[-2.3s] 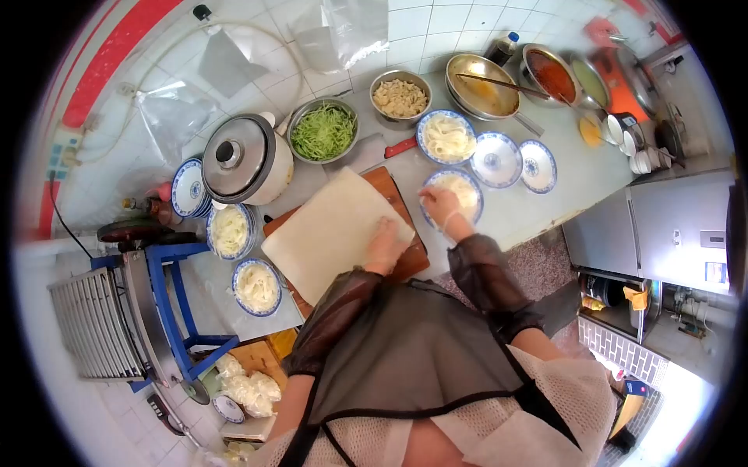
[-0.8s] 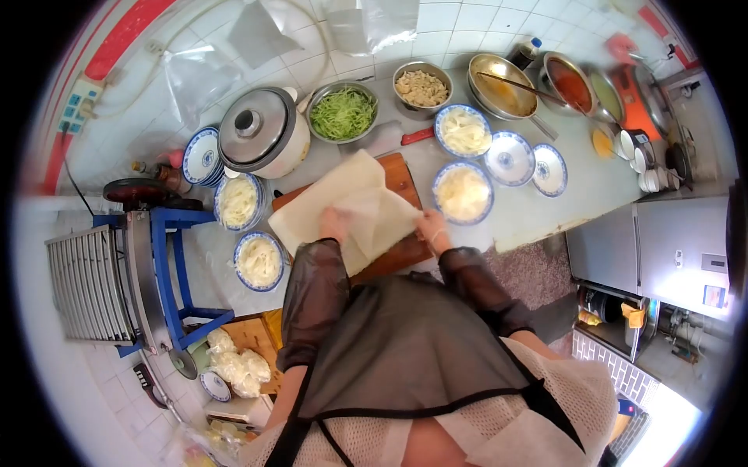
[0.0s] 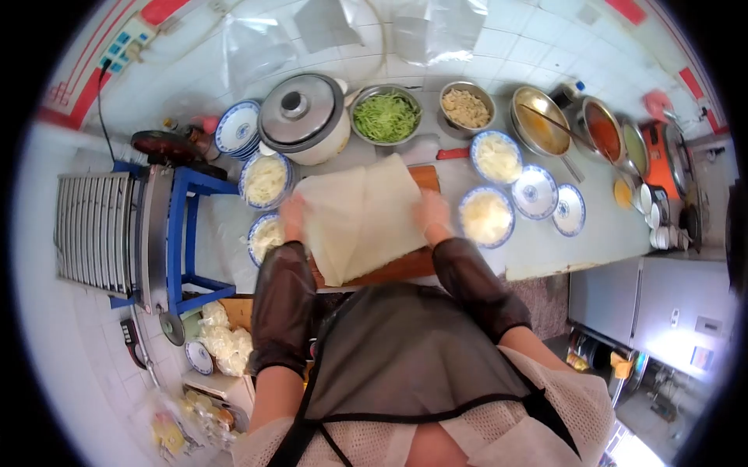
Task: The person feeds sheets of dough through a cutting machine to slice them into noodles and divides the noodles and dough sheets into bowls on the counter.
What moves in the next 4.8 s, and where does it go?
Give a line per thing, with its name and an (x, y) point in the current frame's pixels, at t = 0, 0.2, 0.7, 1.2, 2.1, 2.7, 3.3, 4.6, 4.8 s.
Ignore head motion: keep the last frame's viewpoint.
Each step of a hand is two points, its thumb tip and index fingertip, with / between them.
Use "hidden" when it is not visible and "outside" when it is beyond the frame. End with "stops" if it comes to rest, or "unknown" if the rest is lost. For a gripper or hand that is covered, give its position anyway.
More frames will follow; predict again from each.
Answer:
thin white dough sheet: (348, 222) (347, 216) (267, 271) (181, 355) (198, 329) (239, 285) (138, 266) (108, 229) (108, 229)
left hand: (298, 195)/(303, 196) (339, 220)/(337, 206) (208, 294)/(204, 284) (162, 376)/(156, 355) (170, 346)/(171, 332) (180, 302)/(190, 281) (101, 343)/(91, 328) (61, 283)/(61, 279) (63, 287)/(62, 282)
right hand: (413, 205)/(419, 200) (392, 217)/(392, 197) (385, 222)/(381, 198) (277, 219)/(266, 211) (228, 233)/(229, 232) (393, 178)/(398, 149) (75, 233)/(72, 232) (67, 191)/(68, 177) (70, 191)/(70, 179)

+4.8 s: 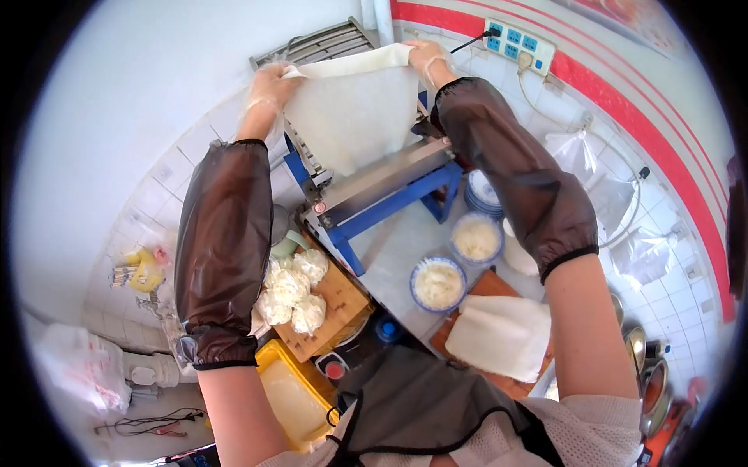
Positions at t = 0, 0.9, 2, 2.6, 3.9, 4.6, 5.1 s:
thin white dough sheet: (354, 113) (358, 127) (364, 145) (375, 156) hidden hidden hidden
bunch of cut white noodles: hidden hidden hidden hidden (407, 233) (487, 291) (612, 393)
left hand: (302, 77)/(302, 74) (311, 106)/(308, 102) (330, 138)/(322, 137) (332, 158)/(327, 153) (369, 255)/(366, 254) (501, 291)/(506, 285) (625, 398)/(627, 386)
right hand: (396, 51)/(400, 45) (400, 75)/(400, 71) (396, 99)/(399, 101) (406, 129)/(408, 127) (404, 212)/(405, 206) (504, 294)/(498, 290) (617, 396)/(623, 391)

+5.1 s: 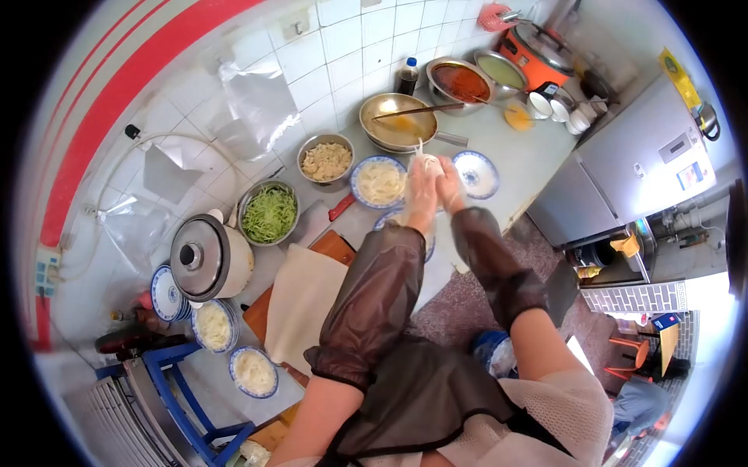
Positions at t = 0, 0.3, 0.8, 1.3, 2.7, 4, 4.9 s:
thin white dough sheet: (304, 304) (304, 304) (304, 304) (312, 300) (317, 303) (268, 370) (175, 446)
bunch of cut white noodles: (430, 166) (434, 185) stops
blue-and-white bowl: (475, 175) (478, 171) (489, 188) (490, 192) (490, 192) (490, 192) hidden
left hand: (432, 173)/(418, 161) (377, 257)/(368, 242) (367, 294)/(355, 287) (362, 287)/(359, 284) (283, 296)/(286, 295) (186, 454)/(184, 447) unknown
right hand: (430, 172)/(427, 160) (463, 183)/(457, 172) (482, 207)/(486, 208) (437, 166)/(444, 165) (364, 281)/(365, 277) (327, 299)/(321, 271) outside/(129, 465)

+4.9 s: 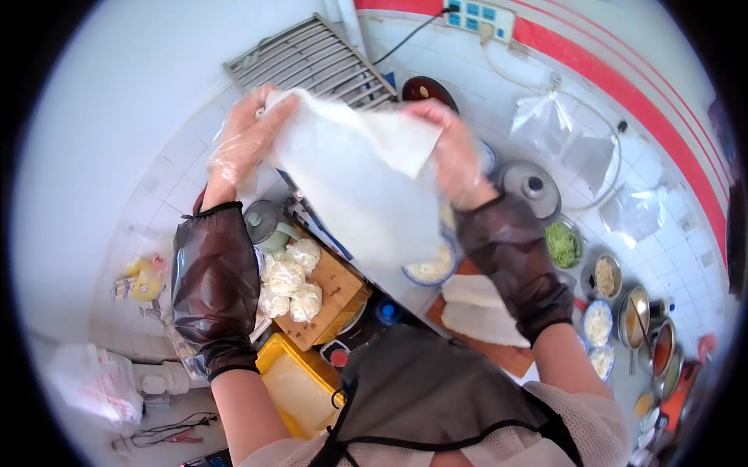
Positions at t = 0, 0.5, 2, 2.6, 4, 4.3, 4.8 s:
thin white dough sheet: (360, 177) (316, 80) (332, 102) (338, 113) (352, 142) (352, 142) hidden
left hand: (292, 101)/(288, 101) (261, 40)/(249, 51) (287, 72)/(275, 71) (301, 94)/(291, 97) (372, 211)/(363, 203) (370, 195)/(360, 190) (363, 224)/(353, 221)
right hand: (405, 126)/(399, 113) (366, 18)/(361, 16) (364, 53)/(364, 51) (370, 68)/(368, 66) (407, 168)/(406, 172) (374, 181)/(376, 173) (378, 200)/(376, 195)

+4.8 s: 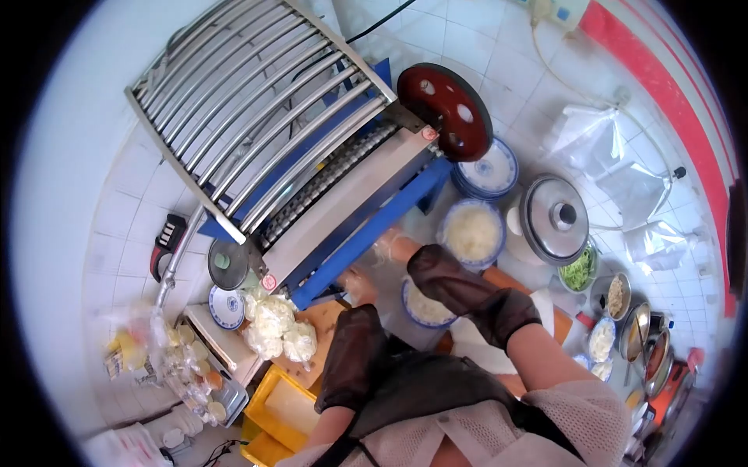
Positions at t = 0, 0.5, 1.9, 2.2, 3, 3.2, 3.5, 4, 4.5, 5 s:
blue-and-white bowl: (489, 166) (489, 166) (489, 166) (489, 166) (489, 166) (489, 166) (489, 166) (489, 166) (499, 174) (549, 336)
clear plastic bag: hidden hidden hidden hidden hidden hidden hidden (645, 198) (648, 198) (654, 213)
left hand: (354, 263)/(340, 257) (373, 220)/(370, 217) (579, 392)/(581, 384) (450, 274)/(446, 270) (409, 236)/(407, 232) (420, 224)/(419, 221) (409, 235)/(406, 232) (479, 208)/(474, 199) (483, 183)/(473, 178) (530, 335)/(523, 320)
right hand: (371, 238)/(367, 227) (381, 232)/(381, 226) (606, 415)/(611, 409) (624, 401)/(625, 400) (539, 389)/(539, 386) (545, 370)/(548, 369) (599, 301)/(599, 299) (646, 208)/(645, 199) (644, 209)/(644, 203) (641, 225)/(643, 216)

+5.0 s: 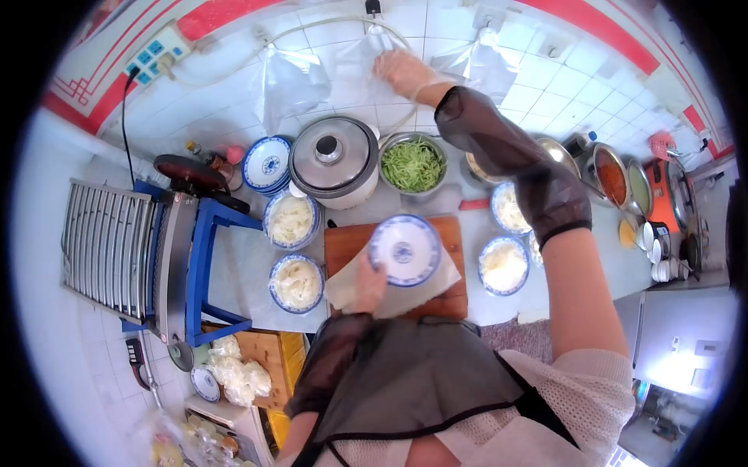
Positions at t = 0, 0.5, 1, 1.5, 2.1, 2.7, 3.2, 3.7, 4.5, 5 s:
blue-and-white bowl: (404, 251) (429, 261) (429, 261) (429, 261) (429, 261) (467, 290) (547, 297) stops
clear plastic bag: (367, 68) (398, 257) (414, 277) (442, 279) (426, 278) (468, 290) (548, 297) stops
clear plastic bag: hidden hidden hidden (342, 254) (342, 254) (342, 254) (342, 254) (342, 247) (419, 282) (446, 281)
left hand: (380, 263)/(366, 255) (378, 257)/(392, 246) (386, 281)/(387, 282) (422, 277)/(412, 270) (397, 281)/(388, 282) (459, 268)/(466, 265) (411, 254)/(403, 245) (331, 241)/(317, 225) (265, 185)/(263, 187) (261, 186)/(262, 185)
right hand: (386, 86)/(379, 78) (435, 254)/(435, 251) (457, 268)/(452, 270) (446, 284)/(452, 288) (452, 254)/(454, 251) (492, 290)/(483, 291) (543, 313)/(547, 311) (417, 270)/(417, 262) (439, 282)/(438, 283) (468, 290)/(464, 292)

